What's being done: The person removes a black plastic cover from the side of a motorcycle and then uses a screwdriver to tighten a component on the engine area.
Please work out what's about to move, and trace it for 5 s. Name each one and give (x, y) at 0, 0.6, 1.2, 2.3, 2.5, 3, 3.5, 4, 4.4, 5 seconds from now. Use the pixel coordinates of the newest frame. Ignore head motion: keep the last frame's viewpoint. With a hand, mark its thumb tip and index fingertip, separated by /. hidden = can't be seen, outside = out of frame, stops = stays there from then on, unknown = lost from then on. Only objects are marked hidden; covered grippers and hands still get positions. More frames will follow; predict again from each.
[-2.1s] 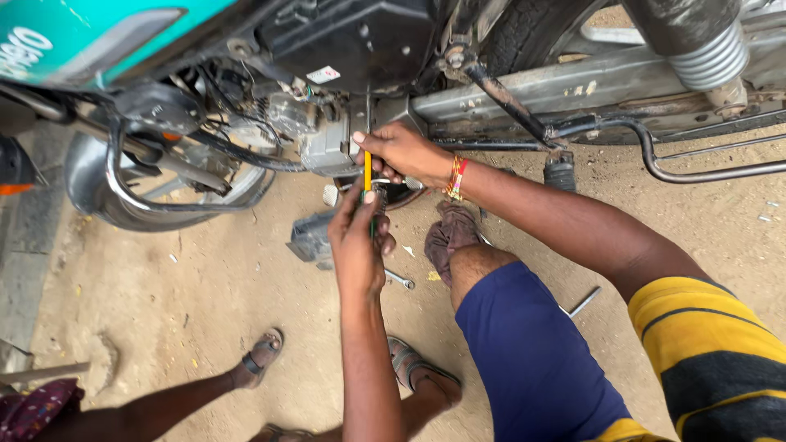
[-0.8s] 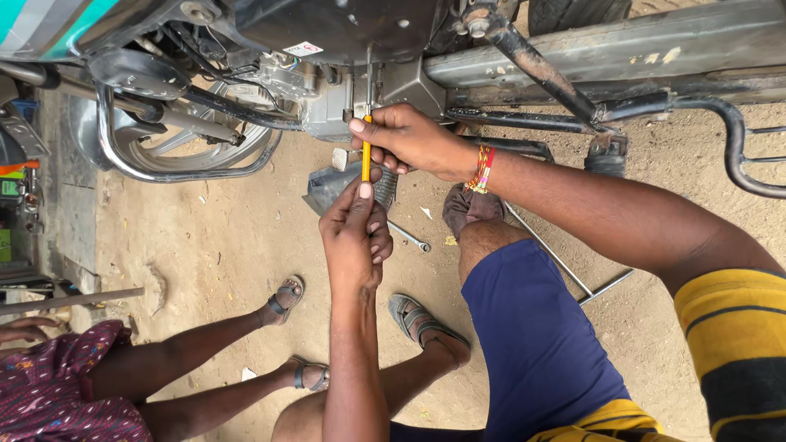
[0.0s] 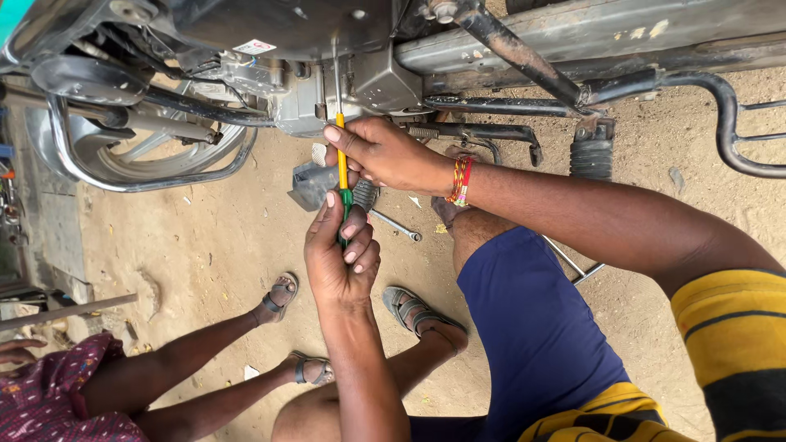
screwdriver with green handle and yellow sleeve: (341, 153) (355, 144) (397, 163) (410, 146) (409, 138) (426, 123) (422, 140) (490, 118) (471, 114) (518, 113)
left hand: (332, 196)/(352, 180) (359, 184)/(350, 168) (392, 213)/(380, 184) (413, 190)/(404, 165) (412, 187)/(401, 165) (361, 206)/(348, 162) (381, 189)/(386, 167) (449, 228)/(448, 175) (448, 216)/(444, 167) (460, 188)/(481, 164)
right hand: (330, 133)/(334, 167) (345, 104)/(343, 146) (396, 122)/(413, 152) (397, 97)/(412, 140) (406, 90)/(415, 132) (418, 114)/(407, 168) (410, 135)/(395, 177) (515, 80)/(447, 113) (499, 47)/(434, 99) (554, 43)/(473, 86)

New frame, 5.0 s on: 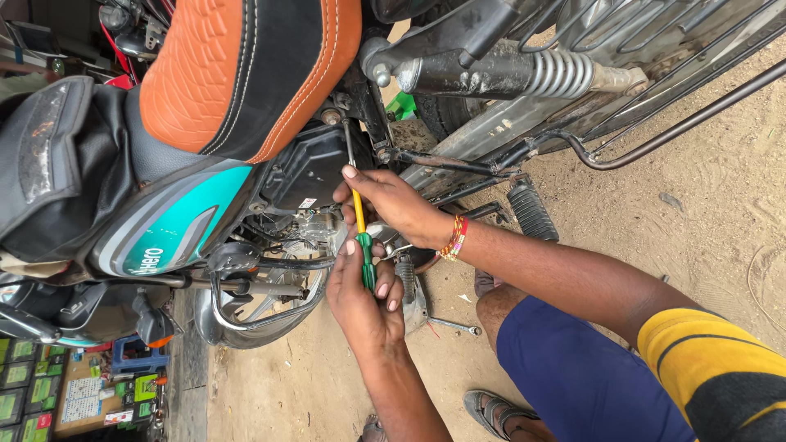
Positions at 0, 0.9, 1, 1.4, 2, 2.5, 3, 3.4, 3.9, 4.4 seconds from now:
screwdriver with green handle and yellow sleeve: (357, 204) (346, 192) (344, 198) (339, 203) (272, 250) (282, 248) (275, 252) (276, 246) (276, 243) (233, 272)
left hand: (350, 247)/(360, 232) (366, 227)/(342, 221) (395, 227)/(356, 221) (342, 252)/(329, 241) (284, 283)/(291, 275) (288, 281)/(295, 275) (285, 281)/(264, 272) (263, 271)/(279, 264) (279, 277)/(274, 260) (247, 300)/(236, 285)
right hand: (348, 175)/(339, 206) (340, 206)/(369, 229) (341, 203)/(367, 225) (334, 221)/(331, 243) (249, 229)/(279, 260) (261, 225)/(288, 254) (259, 220)/(280, 254) (259, 215)/(272, 247) (271, 240)/(274, 269) (231, 268)/(229, 286)

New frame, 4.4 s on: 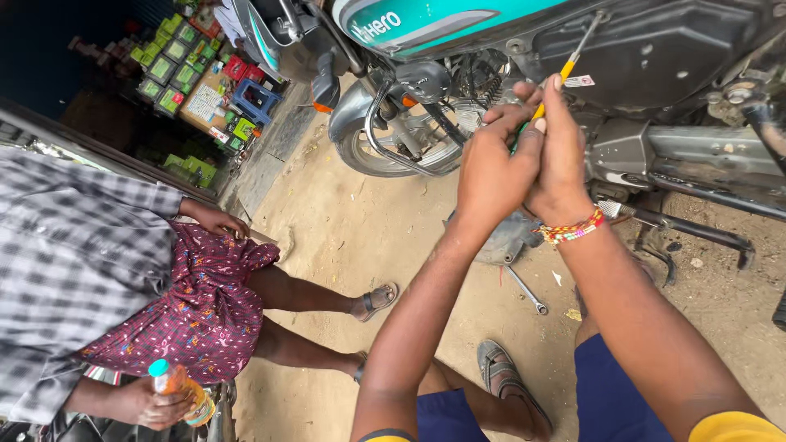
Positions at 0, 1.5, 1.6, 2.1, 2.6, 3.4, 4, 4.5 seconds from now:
screwdriver with green handle and yellow sleeve: (553, 88) (581, 108) (595, 116) (572, 185) (576, 182) (576, 180) (482, 343) (497, 335)
left hand: (535, 126)/(535, 102) (569, 139)/(554, 123) (573, 153)/(561, 134) (554, 220)/(550, 200) (553, 208)/(559, 199) (546, 207)/(545, 195) (489, 339)/(485, 350) (506, 290)/(490, 279)
right hand: (557, 83)/(523, 94) outside outside (582, 149)/(568, 158) (590, 142)/(575, 148) (593, 168)/(583, 165) (744, 303)/(744, 310) outside

